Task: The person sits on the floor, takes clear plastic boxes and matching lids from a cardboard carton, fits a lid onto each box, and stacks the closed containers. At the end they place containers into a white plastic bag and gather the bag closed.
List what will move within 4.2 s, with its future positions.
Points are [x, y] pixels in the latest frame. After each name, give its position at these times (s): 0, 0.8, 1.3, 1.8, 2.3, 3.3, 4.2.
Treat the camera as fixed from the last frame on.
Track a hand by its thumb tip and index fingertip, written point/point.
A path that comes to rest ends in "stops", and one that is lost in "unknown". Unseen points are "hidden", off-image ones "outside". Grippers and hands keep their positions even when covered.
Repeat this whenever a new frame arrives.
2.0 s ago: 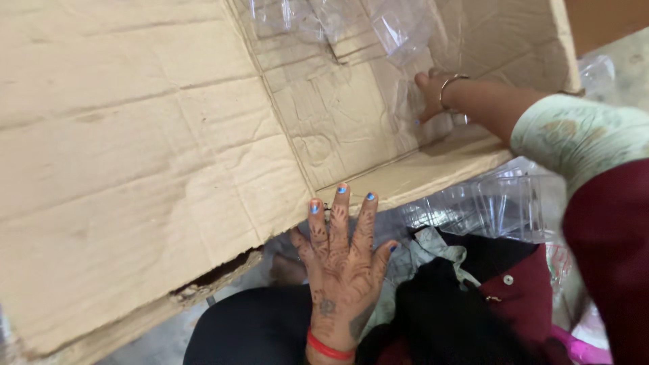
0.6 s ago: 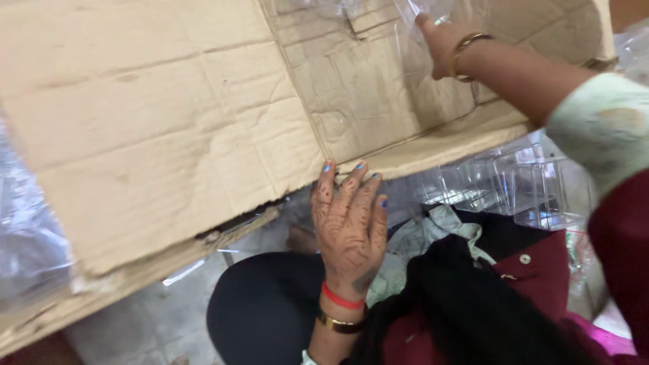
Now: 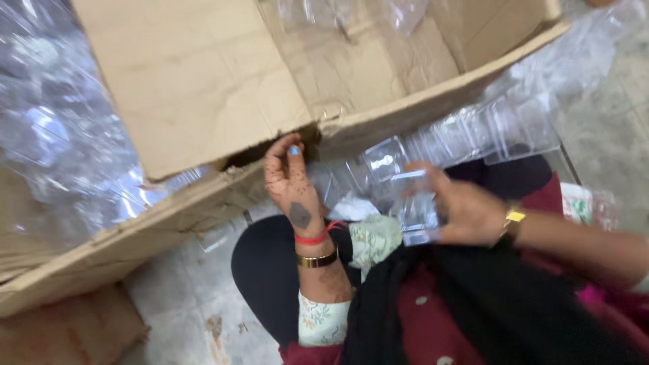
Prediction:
clear plastic box: [418, 208] [441, 219] [455, 193] [431, 225] [440, 219] [437, 210] [442, 194]
clear plastic lid: hidden hidden [334, 183] [275, 245] [331, 231] [416, 207] [430, 193]
left hand: [294, 148]/[292, 139] [333, 186]/[324, 185] [350, 181]/[334, 179] [279, 259]/[260, 224] [360, 236]/[314, 191] [436, 212]/[400, 179] [416, 196]/[390, 170]
right hand: [420, 239]/[400, 178] [465, 266]/[445, 188] [483, 231]/[451, 162] [471, 250]/[411, 192] [466, 222]/[415, 193] [449, 232]/[423, 180] [475, 224]/[446, 175]

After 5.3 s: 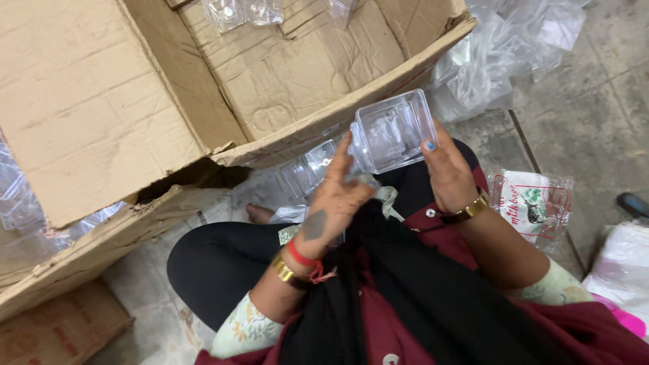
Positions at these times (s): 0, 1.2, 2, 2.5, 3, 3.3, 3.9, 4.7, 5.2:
clear plastic box: hidden [319, 241] [440, 227] [422, 218] [419, 218] [418, 219] [424, 212] [423, 212] [405, 219]
clear plastic lid: hidden hidden hidden hidden hidden hidden hidden [52, 192] [96, 292]
left hand: [369, 191]/[346, 137] [295, 267]/[306, 261] [89, 196]/[60, 206] [100, 201]/[68, 200] [104, 201]/[107, 203] [107, 195]/[115, 190] [103, 190]/[109, 184] [59, 186]/[47, 172] [92, 305]/[40, 284]
right hand: [428, 147]/[422, 114] [314, 275]/[317, 198] [462, 209]/[470, 186] [427, 224]/[439, 207] [422, 220]/[436, 203] [419, 220]/[432, 203] [421, 207]/[432, 200] [422, 205]/[429, 200] [400, 237]/[414, 210]

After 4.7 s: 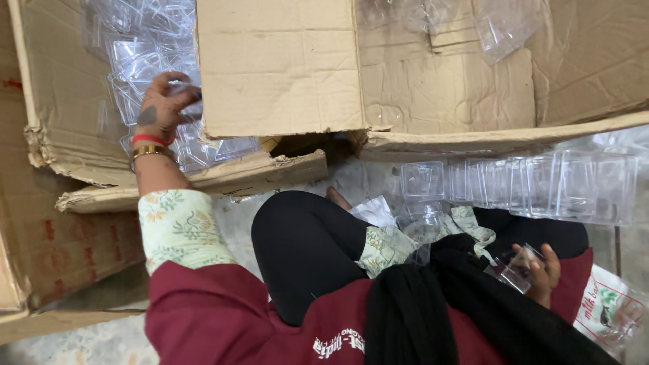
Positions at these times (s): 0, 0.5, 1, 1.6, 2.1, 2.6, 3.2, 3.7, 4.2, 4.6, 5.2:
clear plastic box: [515, 269] [508, 269] [508, 270] [509, 269] [515, 269] [462, 256] [464, 260] [465, 259] [457, 254] [425, 259] [530, 266]
clear plastic lid: [182, 99] [250, 215] [368, 188] [420, 261] [437, 245] [438, 251] [447, 256] [450, 256] [443, 250] [420, 255] [525, 262]
left hand: [193, 96]/[186, 79] [248, 227]/[215, 185] [365, 187]/[371, 177] [426, 225]/[446, 223] [418, 222]/[460, 214] [443, 269]/[443, 217] [454, 273]/[448, 219] [458, 277]/[450, 221] [458, 280]/[448, 217] [422, 240]/[421, 213] [447, 229]/[440, 192]
right hand: [513, 261]/[531, 259] [491, 284]/[531, 265] [490, 283]/[530, 263] [491, 284]/[533, 264] [510, 281]/[564, 245] [461, 288]/[491, 226] [469, 287]/[495, 229] [474, 285]/[496, 227] [467, 277]/[479, 224] [455, 277]/[453, 230] [530, 290]/[630, 288]

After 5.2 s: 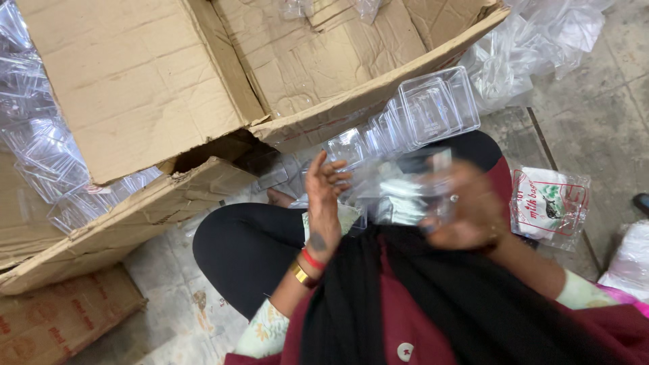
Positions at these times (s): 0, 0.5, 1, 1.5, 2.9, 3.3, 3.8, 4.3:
clear plastic box: [411, 193] [458, 95] stops
clear plastic lid: [407, 191] [460, 93] stops
clear plastic box: hidden [351, 188] [353, 201] [357, 217] [362, 201] [363, 206] [358, 208] [366, 195]
clear plastic lid: hidden hidden hidden [289, 151] [332, 210] [344, 209] [346, 209] [354, 200]
left hand: [335, 188]/[327, 157] [348, 174]/[341, 166] [343, 195]/[347, 190] [291, 149]/[292, 149] [330, 221]/[326, 185] [345, 222]/[332, 184] [348, 221]/[332, 184] [363, 227]/[331, 181]
right hand: [418, 213]/[459, 180] [494, 112]/[500, 80] [442, 207]/[441, 203] [364, 244]/[362, 177] [370, 218]/[371, 167] [373, 217]/[372, 170] [369, 220]/[366, 173] [375, 224]/[375, 177]

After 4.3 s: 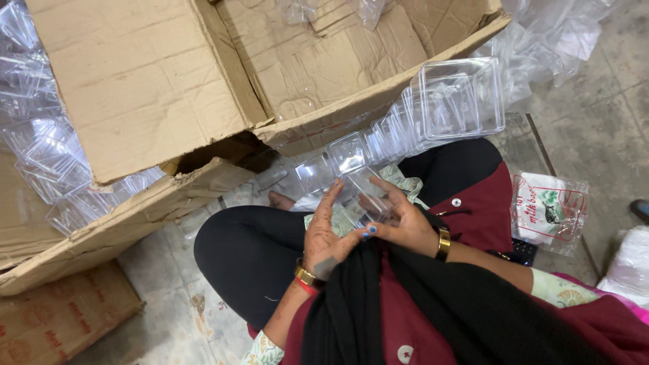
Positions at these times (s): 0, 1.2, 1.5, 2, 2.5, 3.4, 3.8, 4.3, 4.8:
clear plastic box: [369, 199] [370, 208] [365, 203] [376, 216] [374, 213] [369, 211] [366, 201] [353, 228] [370, 210]
clear plastic lid: [357, 203] [363, 207] [354, 206] [363, 218] [363, 215] [359, 213] [356, 199] [350, 224] [368, 207]
left hand: [366, 230]/[335, 184] [373, 242]/[368, 192] [368, 236]/[354, 186] [370, 238]/[355, 186] [368, 231]/[347, 184] [362, 225]/[345, 183] [365, 220]/[332, 178] [330, 220]/[334, 199] [357, 218]/[335, 173]
right hand: [377, 228]/[377, 181] [376, 218]/[382, 170] [381, 229]/[374, 174] [384, 237]/[376, 176] [379, 230]/[377, 172] [378, 236]/[377, 179] [363, 239]/[377, 178] [374, 262]/[364, 212] [390, 246]/[419, 168]

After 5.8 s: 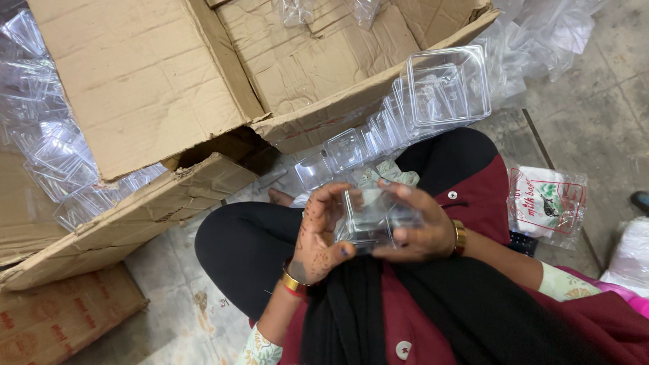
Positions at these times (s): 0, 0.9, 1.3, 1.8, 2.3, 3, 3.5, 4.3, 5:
clear plastic box: [379, 218] [382, 208] [380, 208] [369, 212] [354, 207] [478, 68] stops
clear plastic lid: [355, 218] [346, 209] [351, 209] [352, 212] [348, 205] [481, 64] stops
clear plastic box: hidden hidden hidden hidden hidden hidden [339, 189] [361, 208] [358, 201]
left hand: [353, 255]/[344, 183] [365, 249]/[347, 181] [372, 250]/[356, 181] [374, 251]/[360, 185] [330, 206]/[336, 172] [304, 178]/[291, 161] [327, 203]/[326, 192] [291, 168]/[284, 162] [302, 173]/[291, 166]
right hand: [378, 252]/[400, 232] [397, 250]/[382, 195] [394, 250]/[379, 195] [384, 248]/[365, 192] [371, 227]/[369, 188] [461, 119]/[478, 71] [418, 184]/[430, 166] [361, 234]/[353, 176] [361, 225]/[353, 174]

